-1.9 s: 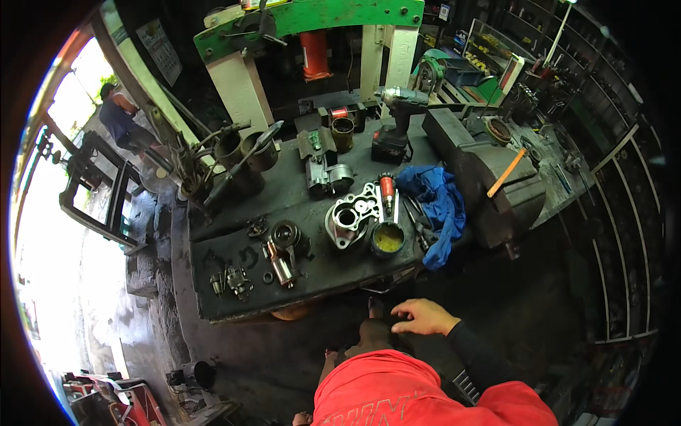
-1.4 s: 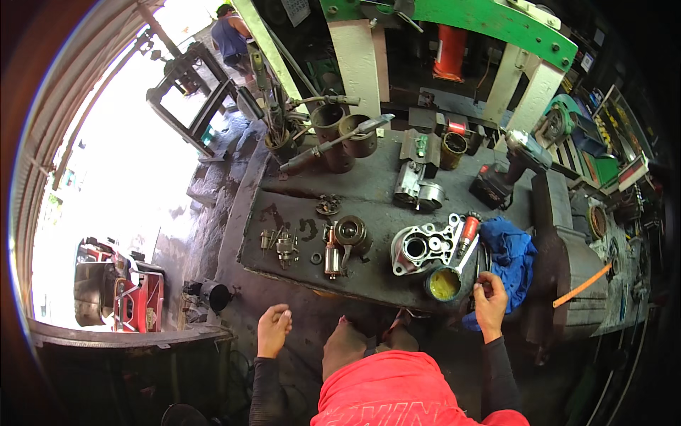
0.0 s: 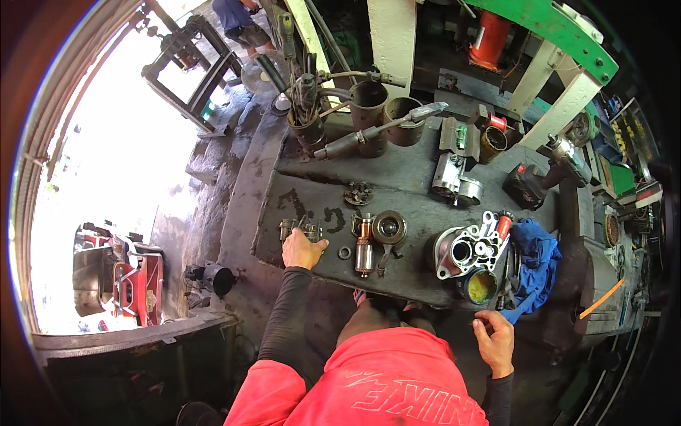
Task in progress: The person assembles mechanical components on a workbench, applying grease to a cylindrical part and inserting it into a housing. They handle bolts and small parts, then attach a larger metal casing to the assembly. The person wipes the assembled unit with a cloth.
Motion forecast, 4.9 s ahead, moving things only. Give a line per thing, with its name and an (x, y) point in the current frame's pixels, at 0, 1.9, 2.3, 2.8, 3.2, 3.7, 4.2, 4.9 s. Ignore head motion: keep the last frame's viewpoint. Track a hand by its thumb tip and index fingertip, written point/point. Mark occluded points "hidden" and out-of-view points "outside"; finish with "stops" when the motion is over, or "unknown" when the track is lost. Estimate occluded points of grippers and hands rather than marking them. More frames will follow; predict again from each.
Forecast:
steel starter drive pinion gear: (309, 230) (407, 304) (409, 305) (428, 308) (424, 306) (414, 307) (436, 315) (439, 316)
left hand: (322, 243)/(301, 237) (398, 315)/(411, 286) (401, 324)/(410, 283) (420, 337)/(431, 282) (417, 336)/(424, 283) (410, 334)/(412, 285) (426, 342)/(443, 288) (425, 330)/(449, 294)
right hand: (477, 323)/(479, 316) (489, 316)/(486, 293) (483, 302)/(479, 288) (463, 336)/(469, 304) (485, 308)/(478, 285) (479, 306)/(484, 288) (435, 343)/(445, 305) (487, 344)/(449, 313)

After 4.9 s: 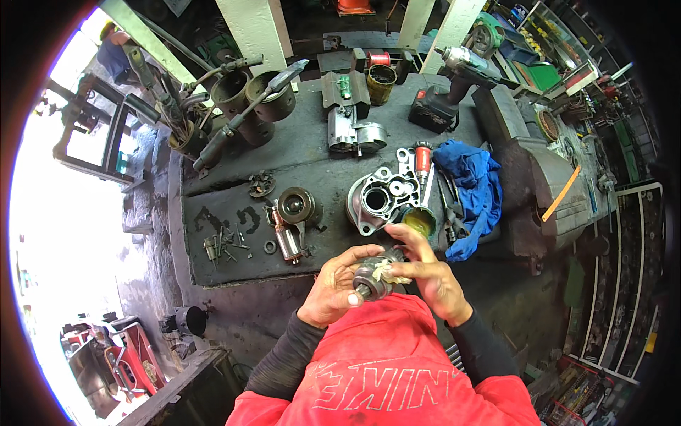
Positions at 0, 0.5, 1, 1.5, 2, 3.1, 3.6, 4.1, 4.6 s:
steel starter drive pinion gear: (375, 276) (368, 253) (371, 262) (380, 260) (378, 233) (387, 243) (345, 243) (339, 248) (349, 246)
left hand: (357, 298)/(380, 248) (354, 272)/(365, 230) (344, 286)/(372, 231) (348, 264)/(386, 242) (359, 246)/(376, 220) (362, 255)/(387, 223) (323, 256)/(345, 232) (319, 260)/(338, 237) (331, 258)/(348, 232)
right hand: (435, 290)/(382, 270) (397, 314)/(391, 257) (478, 245)/(401, 244) (437, 303)/(392, 260) (426, 301)/(406, 249) (450, 291)/(408, 251) (417, 247)/(419, 237) (412, 255)/(421, 223) (441, 252)/(430, 234)

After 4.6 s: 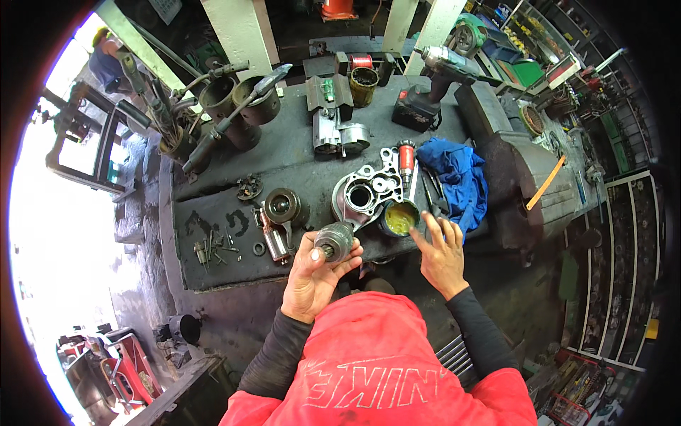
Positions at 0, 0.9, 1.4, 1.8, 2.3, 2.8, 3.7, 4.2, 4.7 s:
steel starter drive pinion gear: (334, 242) (368, 198) (373, 191) (368, 193) (368, 194) (367, 195) (355, 199) (360, 195) (360, 195)
left hand: (316, 253)/(333, 229) (386, 202)/(357, 196) (345, 211)/(332, 195) (382, 222)/(335, 170) (381, 216)/(348, 166) (378, 213)/(348, 168) (373, 212)/(348, 170) (372, 223)/(348, 166) (372, 222)/(341, 167)
right hand: (428, 247)/(416, 230) (381, 222)/(364, 176) (378, 200)/(369, 165) (371, 203)/(363, 172) (372, 208)/(363, 170) (370, 207)/(363, 166) (364, 210)/(348, 168) (422, 175)/(431, 154) (415, 183)/(424, 164)

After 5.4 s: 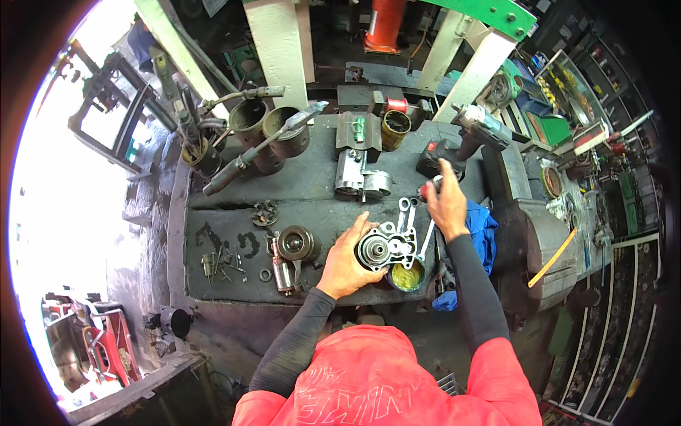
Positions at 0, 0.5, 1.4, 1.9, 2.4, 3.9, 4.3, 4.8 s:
steel starter drive pinion gear: (375, 250) (375, 250) (375, 250) (375, 250) (375, 249) (368, 247) (378, 232) (384, 243)
silver cast aluminium starter housing: (385, 248) (381, 245) (384, 245) (383, 245) (385, 247) (375, 244) (368, 204) (375, 220)
red-handled impact screwdriver: (431, 190) (387, 249) (386, 253) (390, 245) (447, 234) (427, 216) stops
left hand: (384, 271)/(364, 210) (385, 268)/(365, 209) (387, 269)/(370, 211) (387, 276)/(364, 215) (375, 247)/(378, 225) (380, 266)/(360, 209) (364, 234)/(331, 160) (385, 255)/(344, 185)
right hand: (429, 182)/(444, 157) (389, 251)/(393, 203) (402, 249)/(411, 204) (396, 245)/(405, 195) (454, 234)/(487, 193) (404, 236)/(406, 217) (389, 254)/(380, 240) (370, 261)/(375, 263)

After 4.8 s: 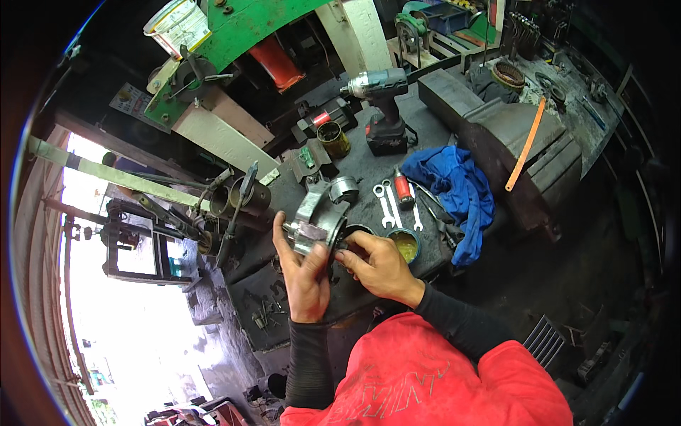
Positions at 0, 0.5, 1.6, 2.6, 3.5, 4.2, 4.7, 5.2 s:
steel starter drive pinion gear: (325, 236) (323, 243) (341, 252) (336, 272) (333, 266) (364, 256) (340, 268) (353, 251)
silver cast aluminium starter housing: (318, 224) (342, 240) (370, 254) (373, 280) (370, 279) (388, 274) (370, 274) (383, 260)
left hand: (325, 246)/(284, 213) (368, 268)/(297, 219) (337, 261)/(336, 232) (343, 275)/(318, 241) (343, 268)/(309, 250) (374, 259)/(350, 241) (347, 270)/(322, 252) (357, 251)/(340, 243)
right hand: (338, 256)/(348, 255) (365, 258)/(355, 263) (385, 270)/(380, 257) (384, 288)/(379, 275) (388, 288)/(380, 278) (402, 280)/(385, 291) (386, 279)/(369, 286) (391, 274)/(377, 281)

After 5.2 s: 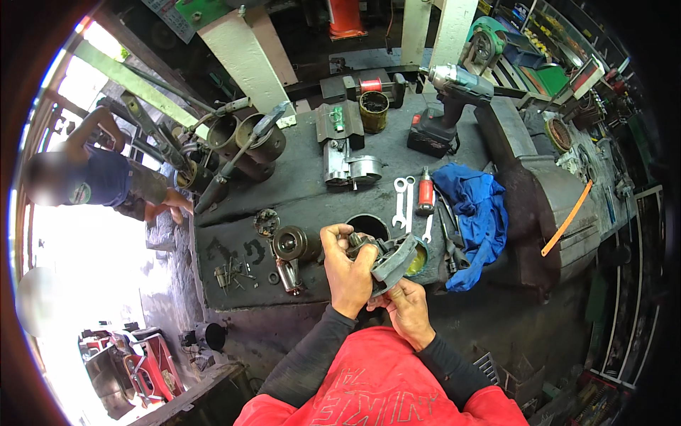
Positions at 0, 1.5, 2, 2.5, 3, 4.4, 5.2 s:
steel starter drive pinion gear: (361, 244) (363, 244) (355, 248) (365, 238) hidden (371, 232) (379, 241)
silver cast aluminium starter housing: (390, 265) (383, 264) (378, 270) (375, 241) (385, 254) (379, 235) hidden
left hand: (368, 247)/(351, 231) (372, 242)/(354, 231) (367, 246)/(344, 220) (382, 233)/(362, 196) (399, 183)/(391, 160) (387, 253)/(368, 195) (374, 270)/(371, 224)
right hand: (392, 281)/(372, 282) (386, 282)/(375, 293) (380, 287)/(375, 281) (378, 284)/(401, 225) (378, 277)/(403, 224) (369, 236)/(384, 231) (405, 220)/(406, 245)

